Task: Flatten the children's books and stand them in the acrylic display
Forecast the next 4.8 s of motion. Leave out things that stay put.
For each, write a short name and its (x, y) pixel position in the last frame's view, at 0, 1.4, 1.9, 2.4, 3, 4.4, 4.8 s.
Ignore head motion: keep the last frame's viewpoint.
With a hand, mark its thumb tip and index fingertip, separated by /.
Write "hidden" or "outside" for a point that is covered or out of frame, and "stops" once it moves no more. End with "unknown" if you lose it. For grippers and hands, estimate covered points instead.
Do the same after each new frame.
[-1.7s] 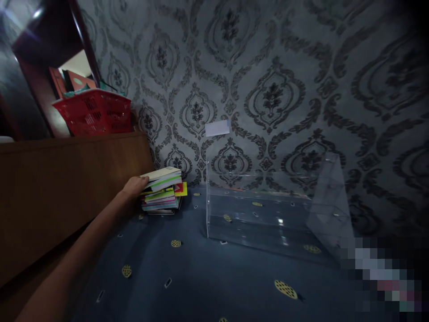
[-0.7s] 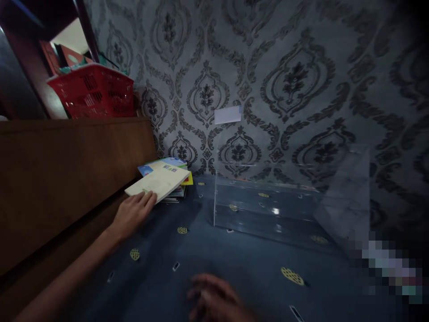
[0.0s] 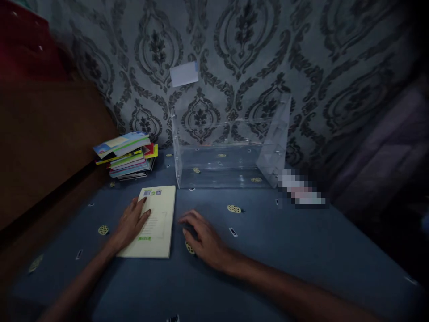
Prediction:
cream and green children's book: (151, 220) (215, 234) (213, 232) (209, 229) (211, 227) (212, 231) (211, 232)
left hand: (148, 209)/(145, 197) (202, 207)/(206, 194) (203, 205)/(205, 195) (205, 208)/(213, 202) (225, 265)/(254, 275) (189, 278)/(197, 254) (193, 285)/(197, 261)
right hand: (186, 228)/(178, 225) (207, 210)/(204, 198) (216, 206)/(215, 192) (228, 205)/(219, 194) (227, 207)/(218, 194) (226, 208)/(217, 199) (223, 222)/(219, 210)

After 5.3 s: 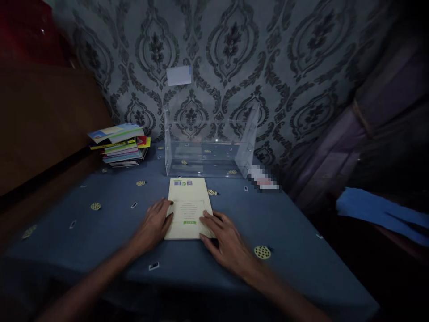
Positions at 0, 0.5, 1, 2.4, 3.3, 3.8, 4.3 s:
cream and green children's book: (189, 207) (191, 206) (194, 199) (193, 213) stops
left hand: (170, 214)/(174, 205) (179, 200)/(176, 194) (183, 192)/(177, 183) (174, 198)/(180, 191) (195, 195)/(205, 191) (207, 240)/(226, 243) (180, 206)/(190, 201)
right hand: (203, 234)/(197, 220) (204, 234)/(198, 221) (203, 204)/(209, 182) (187, 200)/(175, 190) (209, 189)/(202, 182) stops

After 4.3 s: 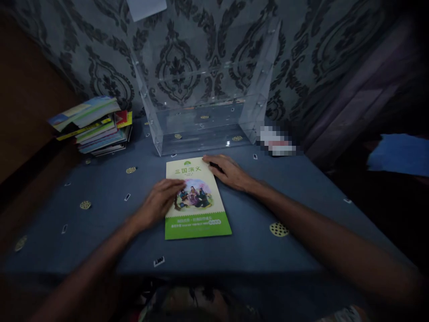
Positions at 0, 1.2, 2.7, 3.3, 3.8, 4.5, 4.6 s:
left hand: (177, 194)/(189, 185) (160, 179)/(172, 172) (174, 177)/(181, 168) (214, 170)/(208, 169) (221, 168)/(216, 170) (218, 164)/(209, 173) (220, 166)/(210, 172)
right hand: (209, 167)/(200, 160) (171, 205)/(162, 205) (213, 166)/(206, 161) (227, 160)/(216, 153) (228, 160)/(217, 152) stops

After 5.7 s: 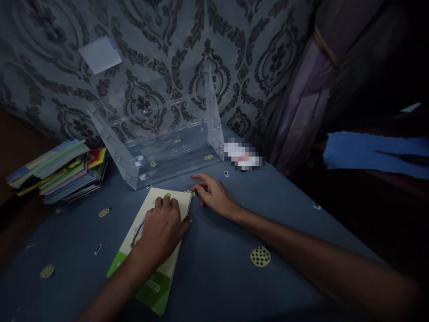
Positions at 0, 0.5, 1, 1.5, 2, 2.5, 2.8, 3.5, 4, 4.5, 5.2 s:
cream and green children's book: (153, 241) (155, 242) (153, 242) (160, 236) (170, 225) (169, 224) (169, 228) (165, 229) (172, 224) stops
left hand: (186, 216)/(177, 211) (184, 210)/(177, 214) (184, 211)/(176, 213) (150, 212)/(152, 208) (158, 210)/(163, 205) (189, 273)/(193, 254) (186, 271)/(191, 258) (141, 215)/(148, 205) (140, 209)/(145, 195) (147, 206)/(150, 199) (146, 205)/(148, 196)
right hand: (197, 186)/(189, 178) (197, 189)/(186, 180) (196, 189)/(187, 181) (186, 204)/(179, 204) (190, 205)/(180, 202) (206, 250)/(193, 248) (207, 251)/(194, 248) (185, 277)/(179, 282) (170, 206)/(167, 195) (174, 200)/(171, 189) (177, 198)/(175, 187)

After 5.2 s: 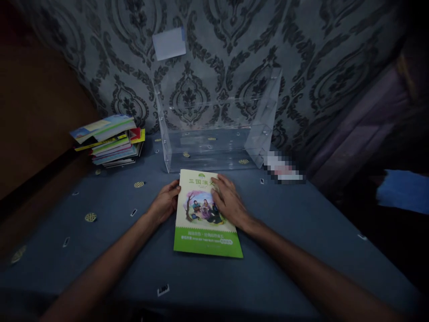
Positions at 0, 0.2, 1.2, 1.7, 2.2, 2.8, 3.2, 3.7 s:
left hand: (185, 187)/(186, 181) (186, 190)/(188, 182) (165, 228)/(182, 221) (159, 259)/(181, 249) (169, 263)/(181, 250) (181, 229)/(189, 220) (226, 197)/(227, 189) (233, 186)/(228, 184)
right hand: (212, 190)/(209, 180) (206, 191)/(197, 182) (187, 185)/(175, 177) (185, 230)/(170, 226) (238, 267)/(221, 259) (225, 273)/(210, 270) (199, 236)/(192, 231) (161, 238)/(168, 223)

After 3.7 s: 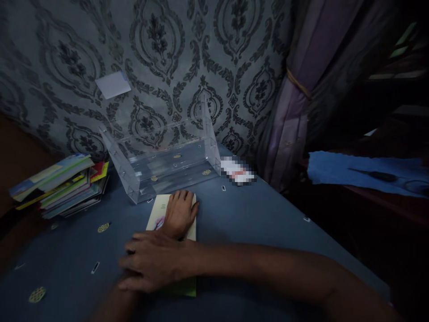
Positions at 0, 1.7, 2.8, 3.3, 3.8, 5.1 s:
cream and green children's book: (171, 238) hidden (163, 257) (160, 255) (159, 256) (181, 243)
right hand: (115, 295)/(127, 271) (177, 210)/(179, 217) (203, 200)/(194, 197) (197, 203)/(192, 202) (196, 202)/(193, 201) (185, 194)/(185, 190)

